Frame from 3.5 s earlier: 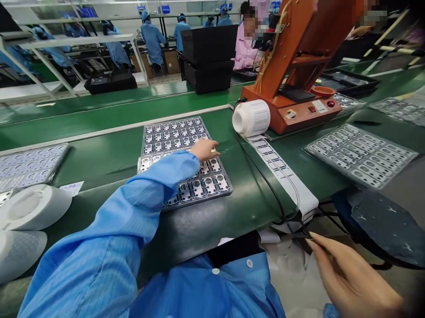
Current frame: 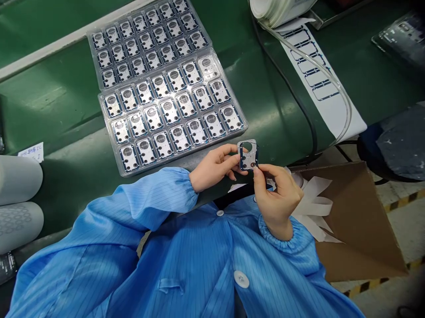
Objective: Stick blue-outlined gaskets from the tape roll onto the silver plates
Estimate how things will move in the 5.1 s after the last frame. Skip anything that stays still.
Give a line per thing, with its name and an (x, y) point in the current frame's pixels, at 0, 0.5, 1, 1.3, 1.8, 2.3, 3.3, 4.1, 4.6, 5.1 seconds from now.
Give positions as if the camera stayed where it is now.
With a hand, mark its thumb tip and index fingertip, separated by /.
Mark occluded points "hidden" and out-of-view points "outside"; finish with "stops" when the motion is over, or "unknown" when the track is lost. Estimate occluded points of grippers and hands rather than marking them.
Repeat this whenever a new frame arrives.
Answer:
silver plate with holes: (248, 155) (248, 154) (248, 154) (246, 151) (247, 152) (247, 154) (252, 162) (256, 168) (255, 170) (250, 178)
blue-outlined gasket: (249, 156) (249, 156) (249, 156) (247, 153) (247, 154) (248, 154) (253, 163) (256, 168) (255, 171) (250, 179)
left hand: (244, 156)/(249, 154) (245, 156)/(249, 154) (247, 157)/(250, 154) (243, 154)/(247, 151) (247, 153)/(248, 151) (245, 154)/(249, 152) (249, 162)/(254, 159) (249, 163)/(257, 164) (250, 171)/(252, 170) (257, 166)/(247, 173)
right hand: (257, 169)/(256, 169) (256, 170)/(256, 169) (255, 170)/(254, 168) (256, 174)/(251, 163) (259, 174)/(256, 160) (262, 173)/(257, 160) (256, 165)/(255, 165) (263, 163)/(260, 174) (264, 163)/(259, 172) (260, 165)/(255, 176)

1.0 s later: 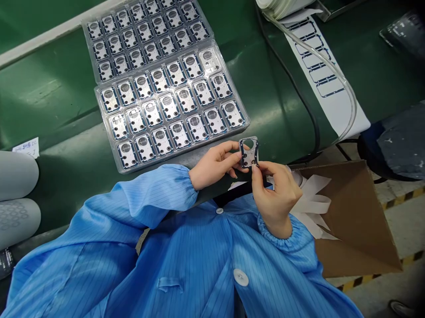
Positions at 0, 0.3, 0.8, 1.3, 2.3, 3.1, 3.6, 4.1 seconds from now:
silver plate with holes: (249, 152) (247, 148) (248, 149) (249, 151) (253, 160) (256, 165) (256, 168) (250, 176)
blue-outlined gasket: (250, 154) (247, 150) (248, 151) (249, 152) (253, 161) (256, 166) (256, 169) (250, 176)
left hand: (248, 154)/(251, 152) (244, 151)/(248, 148) (248, 150)/(249, 148) (246, 151)/(250, 149) (250, 159)/(255, 157) (250, 161)/(258, 162) (251, 169)/(253, 168) (259, 164)/(248, 170)
right hand: (256, 168)/(255, 166) (257, 172)/(252, 161) (260, 172)/(257, 158) (263, 171)/(258, 157) (257, 162)/(256, 163) (264, 161)/(261, 172) (265, 161)/(260, 169) (261, 162)/(256, 174)

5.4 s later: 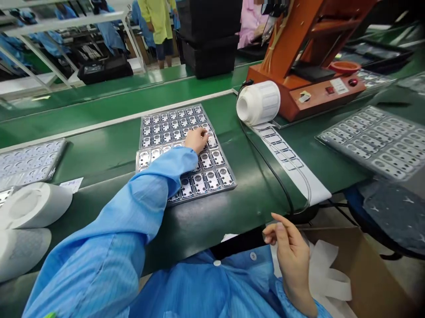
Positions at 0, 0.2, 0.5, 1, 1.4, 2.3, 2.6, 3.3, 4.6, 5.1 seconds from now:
silver plate with holes: (207, 134) (210, 143) (210, 143) (210, 143) (213, 132) (194, 110) (197, 108) stops
blue-outlined gasket: (207, 135) (210, 144) (210, 144) (210, 144) (213, 133) (194, 110) (197, 108) stops
clear tray of gasketed plates: (185, 168) (185, 168) (185, 168) (182, 173) (175, 161) (172, 127) stops
white gasket tape strip: (290, 161) (290, 161) (290, 161) (290, 161) (290, 161) (290, 161) (290, 161) (290, 161) (298, 156) (299, 153)
left hand: (208, 135)/(206, 133) (206, 137)/(204, 133) (157, 164)/(155, 158) (136, 185)/(142, 181) (118, 167)/(131, 165) (146, 136)/(145, 137) (144, 136)/(143, 138) (229, 233)/(233, 233) (326, 195)/(323, 181) (323, 182)/(322, 184)
right hand: (277, 223)/(271, 216) (277, 224)/(271, 219) (244, 189)/(242, 189) (232, 171)/(231, 172) (235, 158)/(235, 159) (204, 127)/(208, 127) (207, 126)/(211, 127) (273, 223)/(265, 218) (347, 188)/(340, 182) (365, 179)/(351, 172)

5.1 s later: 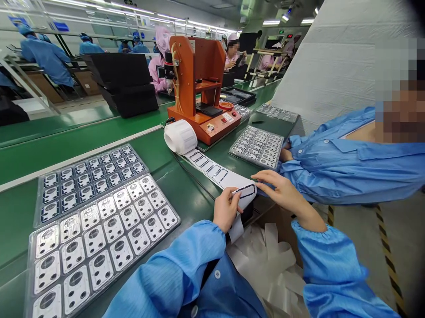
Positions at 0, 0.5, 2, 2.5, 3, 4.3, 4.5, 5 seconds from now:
silver plate with holes: (48, 303) (48, 303) (48, 303) (48, 303) (51, 316) (163, 261) stops
blue-outlined gasket: (244, 192) (246, 192) (187, 247) (174, 254) (177, 252) (175, 256) stops
white gasket tape strip: (219, 175) (218, 175) (208, 189) stops
left hand: (240, 193)/(240, 194) (240, 192)/(242, 196) outside/(174, 317) outside/(57, 287) outside/(55, 291) (166, 258)/(170, 255) stops
right hand: (256, 184)/(250, 180) (255, 187)/(252, 187) (199, 252)/(197, 252) (179, 263)/(180, 260) (181, 261)/(183, 257) (181, 267)/(181, 265) stops

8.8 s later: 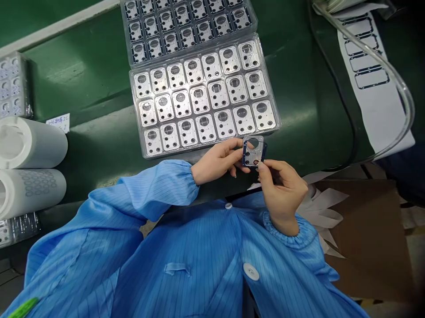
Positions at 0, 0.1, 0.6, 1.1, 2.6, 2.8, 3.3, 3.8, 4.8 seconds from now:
left hand: (254, 149)/(253, 151) (255, 149)/(254, 151) (254, 149)/(253, 151) (254, 149)/(254, 150) (254, 147)/(253, 149) (252, 147)/(251, 150) (251, 147)/(252, 149) (254, 148)/(253, 151) (259, 157)/(251, 150)
right hand: (260, 166)/(259, 165) (260, 166)/(259, 165) (261, 165)/(258, 165) (261, 165)/(257, 164) (265, 172)/(258, 159) (264, 171)/(258, 157) (263, 168)/(262, 151) (269, 163)/(261, 155) (263, 156)/(257, 162)

